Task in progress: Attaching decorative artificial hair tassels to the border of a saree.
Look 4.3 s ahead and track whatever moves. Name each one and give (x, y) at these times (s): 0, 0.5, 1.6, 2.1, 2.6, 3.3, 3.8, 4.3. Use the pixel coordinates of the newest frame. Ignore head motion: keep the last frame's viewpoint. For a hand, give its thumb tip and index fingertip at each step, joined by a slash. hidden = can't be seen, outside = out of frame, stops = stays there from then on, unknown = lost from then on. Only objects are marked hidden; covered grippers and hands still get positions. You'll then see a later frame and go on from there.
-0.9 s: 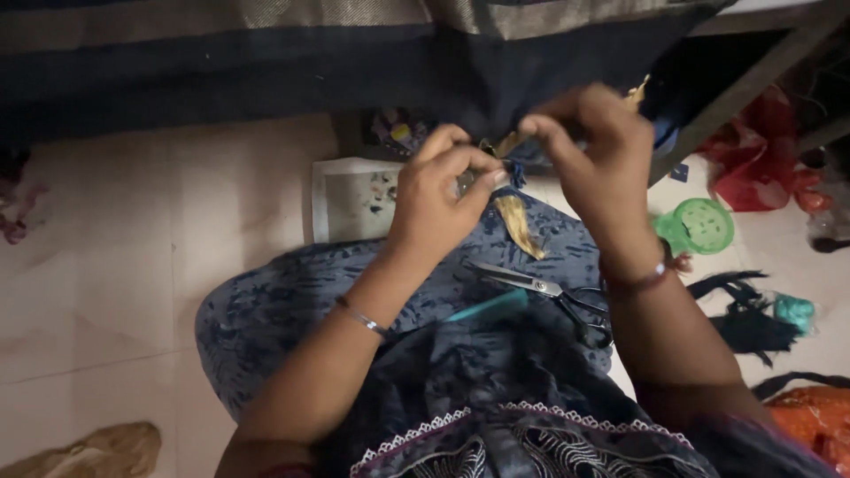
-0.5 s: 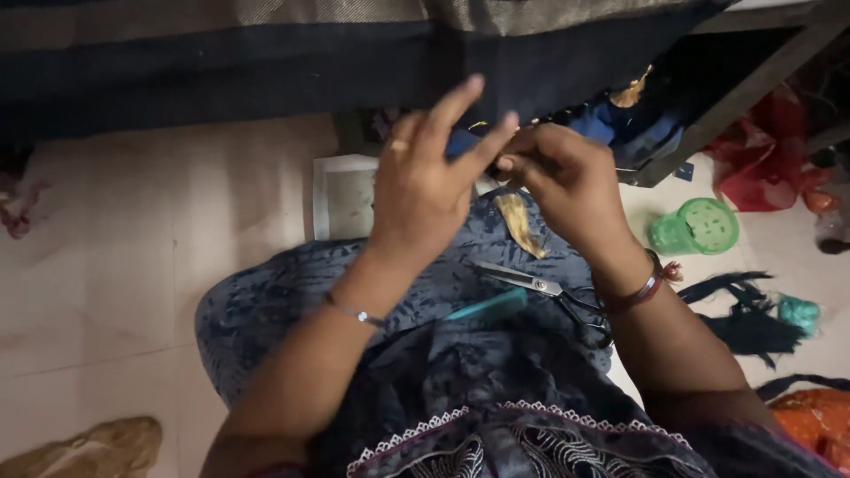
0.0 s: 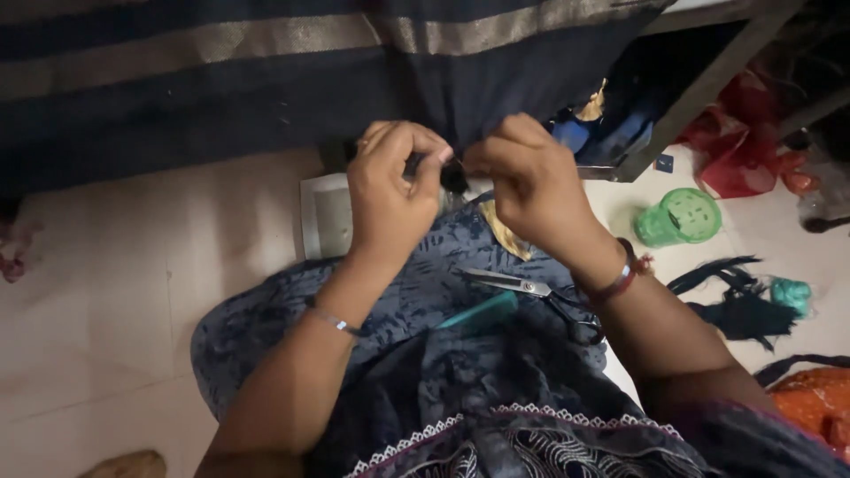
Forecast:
dark tassel with gold tying thread: (454, 173) (475, 171) (461, 164) (464, 162) (468, 174) (476, 172) (479, 175) (492, 164)
left hand: (441, 150)/(434, 155) (461, 162)/(465, 155) (444, 163)/(440, 162) (449, 165)/(444, 165) (450, 162)/(443, 176) (459, 169)/(451, 169) (454, 162)/(447, 171) (472, 167)/(479, 152)
right hand: (504, 168)/(472, 159) (490, 170)/(487, 160) (533, 161)/(537, 136) (500, 165)/(494, 148) (496, 161)/(499, 158) (510, 154)/(516, 155) (511, 159)/(518, 157) (504, 158)/(507, 159)

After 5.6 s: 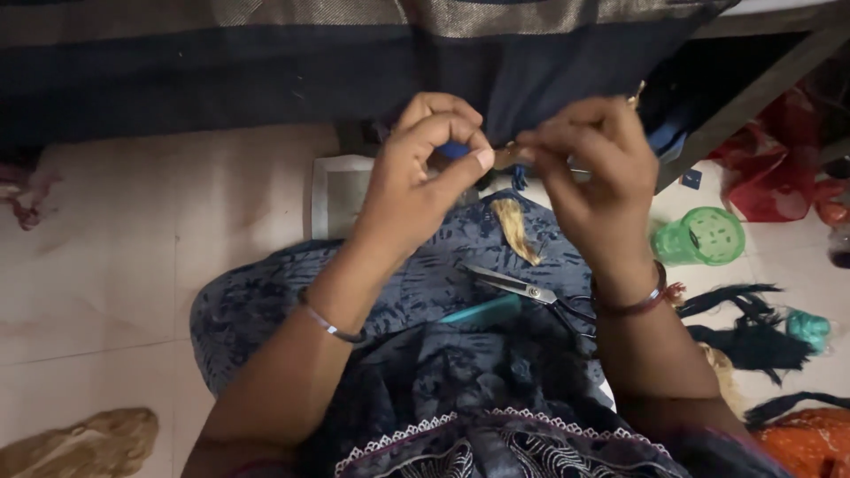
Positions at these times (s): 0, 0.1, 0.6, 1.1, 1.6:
dark tassel with gold tying thread: (502, 158) (503, 161) (509, 168) (489, 172) (486, 173)
left hand: (488, 157)/(486, 157) (493, 161)/(489, 160) (500, 166)/(493, 162) (464, 145)/(460, 147) (480, 180)/(476, 178)
right hand: (523, 150)/(530, 137) (512, 160)/(516, 145) (517, 166)/(521, 154) (522, 157)/(536, 165) (490, 214)/(486, 212)

